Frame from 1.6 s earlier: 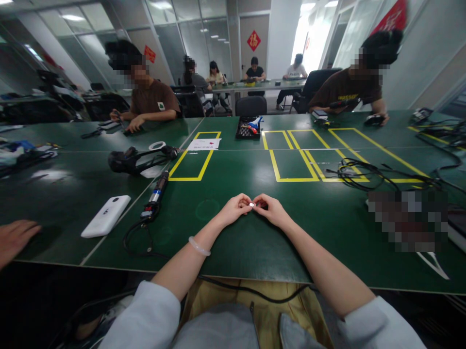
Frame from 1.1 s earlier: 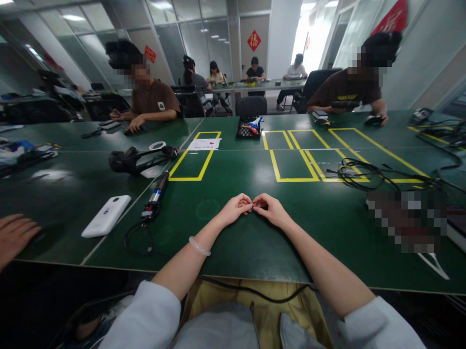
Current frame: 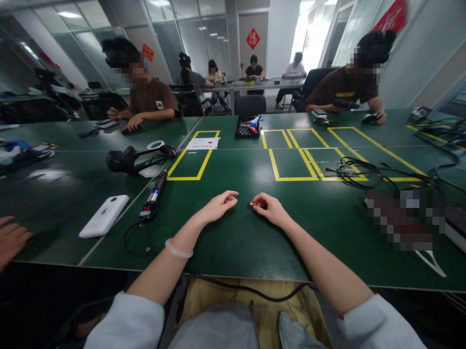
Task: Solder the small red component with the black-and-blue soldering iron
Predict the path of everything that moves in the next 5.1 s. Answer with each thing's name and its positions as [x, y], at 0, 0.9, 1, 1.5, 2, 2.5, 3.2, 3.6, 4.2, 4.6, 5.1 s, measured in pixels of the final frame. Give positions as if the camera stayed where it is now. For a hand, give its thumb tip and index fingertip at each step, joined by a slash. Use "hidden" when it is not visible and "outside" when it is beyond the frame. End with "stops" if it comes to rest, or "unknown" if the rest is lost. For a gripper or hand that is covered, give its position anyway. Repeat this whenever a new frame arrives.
black-and-blue soldering iron: [154, 195] [153, 195] [155, 195] [207, 189] [251, 190] [251, 188] [227, 189] [182, 192] [148, 198] stops
small red component: [250, 205] [249, 205] [250, 204] [250, 203] [252, 205] [251, 204] hidden hidden hidden hidden [213, 196]
left hand: [236, 201]/[238, 196] [155, 217]/[149, 202] [158, 216]/[151, 202] [213, 211]/[206, 194] [252, 215]/[250, 194] [256, 206]/[249, 192] [229, 207]/[222, 190] [186, 209]/[177, 197] [152, 212]/[142, 202] [151, 214]/[145, 214] [218, 198]/[219, 197]

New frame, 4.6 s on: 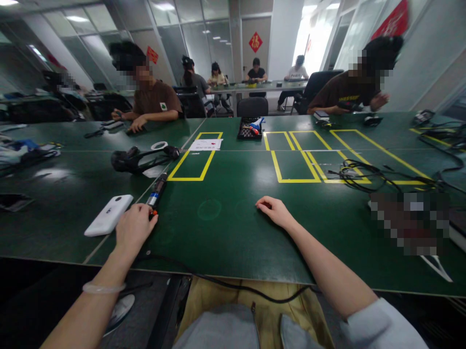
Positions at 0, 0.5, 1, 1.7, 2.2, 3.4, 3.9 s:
small red component: hidden [217, 196] [234, 199] [256, 203] stops
left hand: [156, 214]/[150, 213] [223, 199]/[224, 197] [258, 203]/[261, 196] [258, 204]/[256, 207] [257, 204]/[256, 205] stops

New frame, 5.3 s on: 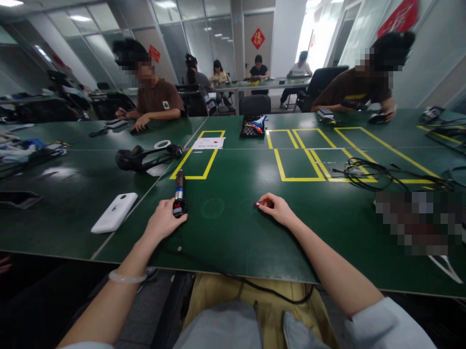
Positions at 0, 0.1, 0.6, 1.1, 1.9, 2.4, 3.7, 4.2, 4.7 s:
black-and-blue soldering iron: [179, 194] [193, 192] [253, 188] [258, 189] [253, 187] [197, 189] [156, 196] stops
left hand: [186, 214]/[177, 201] [199, 214]/[191, 199] [255, 214]/[251, 194] [258, 214]/[255, 192] [257, 206]/[250, 189] [199, 207]/[192, 192] [242, 197]/[245, 194] [256, 197]/[260, 195] [259, 204]/[257, 202]

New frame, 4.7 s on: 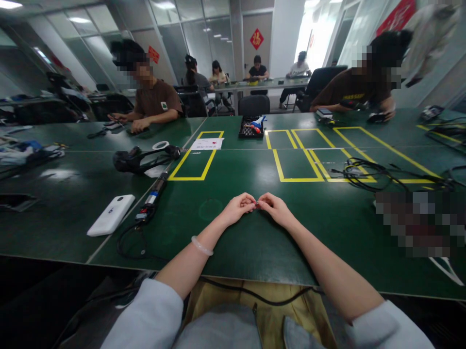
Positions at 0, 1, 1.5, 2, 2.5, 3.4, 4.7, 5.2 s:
black-and-blue soldering iron: [152, 198] [152, 198] [153, 190] hidden hidden [252, 190] [191, 190] [150, 195]
left hand: [257, 206]/[255, 203] [248, 203]/[250, 202] [168, 206]/[159, 193] unknown

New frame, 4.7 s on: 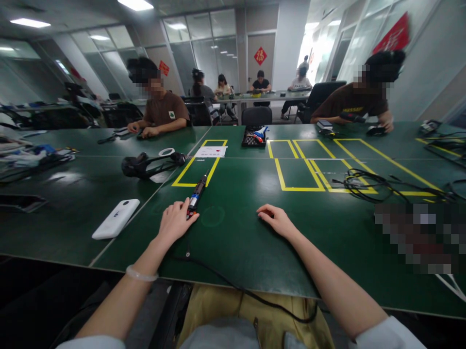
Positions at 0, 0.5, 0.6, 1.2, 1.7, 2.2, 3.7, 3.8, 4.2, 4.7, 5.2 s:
black-and-blue soldering iron: [196, 197] [157, 200] [157, 201] [155, 203] [155, 203] [155, 203] [161, 200] [169, 200] [228, 196] [256, 197] [254, 195]
left hand: [196, 213]/[189, 200] [159, 213]/[151, 203] [159, 214]/[153, 205] [204, 205]/[204, 203] [262, 213]/[263, 202] [261, 214]/[257, 212] [166, 219]/[159, 212] [173, 219]/[166, 209] [234, 217]/[228, 201] [259, 221]/[255, 203] [258, 215]/[250, 196]

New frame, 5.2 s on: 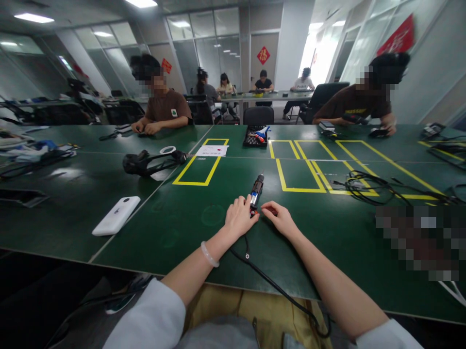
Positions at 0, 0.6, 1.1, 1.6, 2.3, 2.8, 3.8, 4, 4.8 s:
black-and-blue soldering iron: [256, 195] [171, 195] [155, 197] [154, 197] [154, 197] [154, 197] [172, 195] [175, 195] [257, 196]
small red component: hidden hidden hidden [238, 210] [259, 212] stops
left hand: [259, 215]/[251, 196] [171, 210]/[162, 200] [153, 210]/[146, 211] [244, 201]/[247, 197] [262, 214]/[259, 212] [261, 215]/[258, 212] unknown

